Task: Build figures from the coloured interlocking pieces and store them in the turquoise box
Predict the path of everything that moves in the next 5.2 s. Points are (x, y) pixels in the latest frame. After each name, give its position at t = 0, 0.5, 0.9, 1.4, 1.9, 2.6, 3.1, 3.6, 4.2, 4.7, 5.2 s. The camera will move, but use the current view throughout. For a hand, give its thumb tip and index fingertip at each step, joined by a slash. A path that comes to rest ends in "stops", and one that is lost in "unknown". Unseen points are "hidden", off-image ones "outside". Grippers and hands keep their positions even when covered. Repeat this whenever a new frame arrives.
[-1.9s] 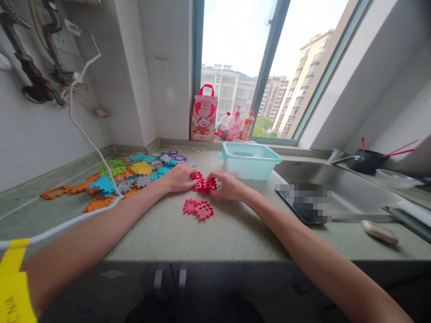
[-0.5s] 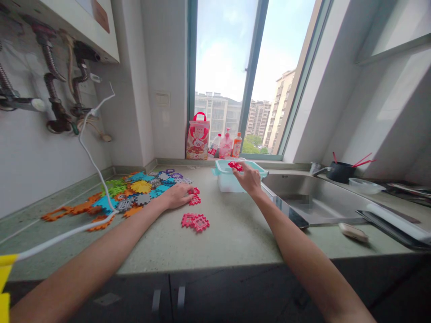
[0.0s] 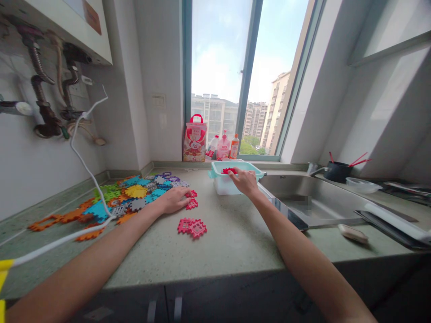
red interlocking piece stack: (230, 170) (221, 192) stops
red gear-shaped piece: (192, 205) (192, 205) (192, 205) (192, 206) (204, 204) (200, 220) (206, 196) (202, 197) (201, 204) (239, 160) (227, 172)
red gear-shaped piece: (191, 194) (191, 194) (191, 194) (193, 196) (186, 200) (182, 203) (188, 221) (195, 208) (194, 206) (238, 162) (227, 173)
pinkish-red gear-shaped piece: (185, 226) (185, 226) (185, 226) (185, 226) (185, 226) (185, 226) (189, 227) (197, 211) (194, 210) (239, 162) (228, 172)
pinkish-red gear-shaped piece: (197, 229) (197, 229) (197, 229) (197, 229) (197, 229) (197, 225) (207, 199) (203, 200) (201, 207) (239, 161) (228, 172)
left hand: (190, 199)/(192, 197) (190, 199)/(192, 197) (191, 201)/(192, 198) (191, 198)/(193, 200) (184, 204)/(186, 201) (182, 209)/(187, 197) (182, 235)/(195, 219) (194, 220)/(199, 196) (191, 223)/(197, 198) stops
right hand: (229, 171)/(231, 173) (228, 172)/(229, 172) (227, 172)/(228, 168) (195, 214)/(190, 210) (203, 211)/(201, 204) (202, 231)/(197, 221) (206, 204)/(207, 198) (203, 204)/(202, 199) (201, 212)/(197, 205) (237, 165)/(239, 161) (227, 172)/(229, 172)

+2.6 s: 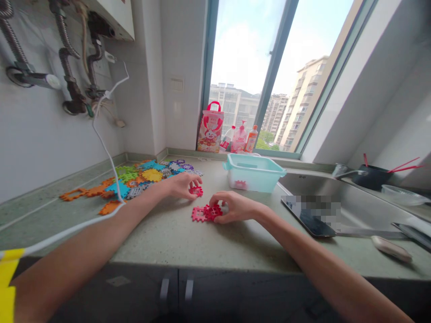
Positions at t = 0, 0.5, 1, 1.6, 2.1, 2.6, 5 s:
red gear-shaped piece: (215, 210) (221, 187) (217, 188) (215, 195) (259, 152) (245, 164) hidden
red gear-shaped piece: (196, 191) (202, 210) (209, 198) (209, 196) (260, 154) (245, 165) hidden
pinkish-red gear-shaped piece: (198, 214) (202, 215) (210, 201) (207, 199) (259, 155) (245, 165) hidden
pinkish-red gear-shaped piece: (211, 214) (221, 190) (217, 190) (215, 197) (259, 154) (245, 165) hidden
left hand: (196, 197)/(201, 186) (196, 222)/(209, 208) (208, 209)/(214, 186) (205, 212)/(211, 188) (204, 212)/(209, 188) (204, 212)/(209, 188) (204, 195)/(208, 189)
right hand: (217, 221)/(212, 211) (221, 194)/(222, 189) (218, 195)/(217, 190) (216, 203)/(212, 195) (257, 157)/(260, 154) (245, 165)/(247, 165) unknown

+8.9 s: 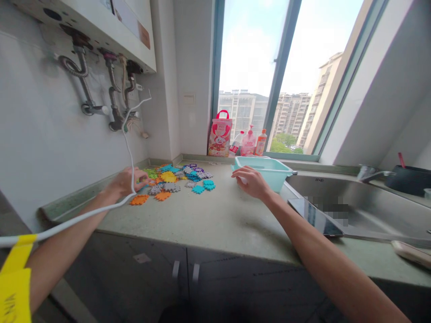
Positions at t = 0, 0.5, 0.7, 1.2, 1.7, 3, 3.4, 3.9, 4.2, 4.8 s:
turquoise interlocking piece cluster: hidden hidden (161, 174) (223, 188) (226, 196) (231, 194) stops
turquoise gear-shaped piece: (170, 169) (170, 169) (170, 169) (170, 169) (171, 166) (214, 205) stops
turquoise gear-shaped piece: hidden hidden hidden hidden hidden hidden (175, 171) (199, 168) (220, 184) (229, 176)
right hand: (239, 178)/(231, 179) (236, 180)/(230, 181) (234, 182)/(227, 181) (228, 186)/(221, 178) (227, 191)/(224, 191) (234, 190)/(230, 186) (234, 191)/(230, 187) (232, 186)/(227, 173) (226, 183)/(222, 183) (235, 177)/(232, 176)

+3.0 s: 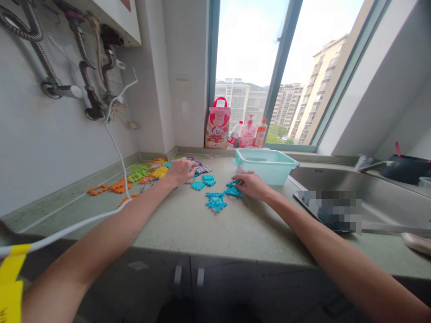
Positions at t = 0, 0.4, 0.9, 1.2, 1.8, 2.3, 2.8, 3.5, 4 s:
turquoise gear-shaped piece: hidden (170, 165) (197, 163) (223, 180) (232, 170) (235, 169) (236, 171) (235, 177) (229, 187)
turquoise gear-shaped piece: hidden hidden hidden hidden (192, 170) (192, 172) (197, 170) (203, 185) (205, 187)
left hand: (195, 169)/(196, 168) (172, 166)/(166, 165) (197, 167)/(196, 156) (217, 180)/(216, 164) (193, 172)/(192, 169) (194, 174)/(191, 170) (204, 175)/(201, 167) (208, 196)/(208, 189) (214, 195)/(215, 196)
right hand: (236, 185)/(232, 181) (236, 186)/(232, 182) (235, 181)/(229, 167) (229, 179)/(225, 179) (238, 172)/(235, 171) (241, 170)/(237, 165) (240, 171)/(235, 168) (238, 174)/(234, 173) (233, 182)/(229, 183)

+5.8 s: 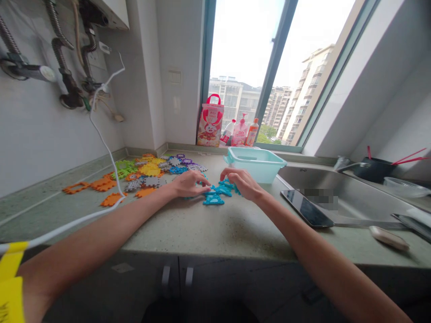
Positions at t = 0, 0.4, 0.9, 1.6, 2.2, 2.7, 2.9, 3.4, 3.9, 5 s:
turquoise gear-shaped piece: (190, 190) (190, 190) (190, 190) (190, 190) (194, 182) (214, 178) (215, 184) (214, 188) (213, 192) (213, 192)
turquoise gear-shaped piece: (202, 178) (202, 178) (202, 178) (202, 178) (202, 178) (202, 178) (202, 178) (201, 178) (200, 179) (214, 178)
left hand: (211, 189)/(211, 189) (217, 181)/(210, 185) (213, 186)/(207, 189) (208, 185)/(200, 187) (194, 190)/(193, 180) (212, 184)/(214, 172) (210, 179)/(208, 177) (209, 187)/(207, 187) (202, 175)/(199, 175) (212, 181)/(215, 169)
right hand: (227, 175)/(222, 183) (216, 176)/(217, 176) (218, 183)/(217, 184) (217, 185)/(216, 183) (219, 179)/(217, 178) (218, 177)/(216, 176) (219, 180)/(217, 179) (218, 185)/(216, 185) (220, 184)/(216, 181) (219, 178)/(217, 174)

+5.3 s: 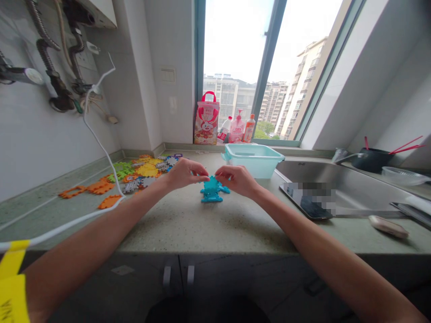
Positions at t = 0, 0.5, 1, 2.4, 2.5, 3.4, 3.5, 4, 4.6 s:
turquoise gear-shaped piece: (211, 183) (211, 187) (211, 186) (212, 186) (212, 186) (213, 175) (214, 175) (210, 182) (212, 178)
left hand: (210, 180)/(207, 178) (209, 184)/(207, 183) (208, 183)/(206, 177) (207, 187)/(199, 191) (207, 187)/(199, 191) (210, 171)/(204, 176) (213, 173)/(207, 175) (214, 173)/(213, 167) (208, 174)/(206, 177)
right hand: (217, 178)/(215, 179) (216, 183)/(215, 185) (218, 183)/(216, 182) (221, 183)/(218, 185) (221, 183)/(218, 185) (218, 170)/(215, 167) (217, 171)/(216, 170) (215, 176)/(213, 171) (218, 176)/(217, 172)

